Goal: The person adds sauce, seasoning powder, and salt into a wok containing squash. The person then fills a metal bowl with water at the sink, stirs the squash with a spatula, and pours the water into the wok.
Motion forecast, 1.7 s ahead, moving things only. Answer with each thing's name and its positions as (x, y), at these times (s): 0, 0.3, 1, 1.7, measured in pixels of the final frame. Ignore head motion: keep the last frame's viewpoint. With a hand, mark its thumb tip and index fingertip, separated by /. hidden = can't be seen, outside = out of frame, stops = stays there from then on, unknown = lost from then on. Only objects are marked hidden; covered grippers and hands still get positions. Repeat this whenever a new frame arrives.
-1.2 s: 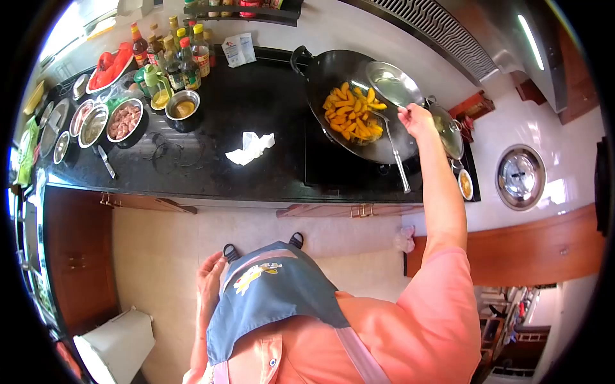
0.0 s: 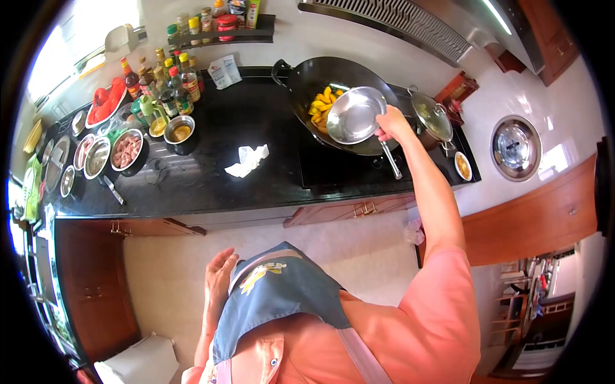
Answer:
shallow stainless steel bowl: (357, 115) (337, 74) (245, 102) (200, 157)
left hand: (235, 258)/(233, 251) (227, 268)/(224, 260) (225, 257)/(224, 251) (231, 322)/(227, 320)
right hand: (379, 119)/(376, 117) (361, 73)/(366, 68) (283, 118)/(279, 121) (225, 191)/(230, 177)

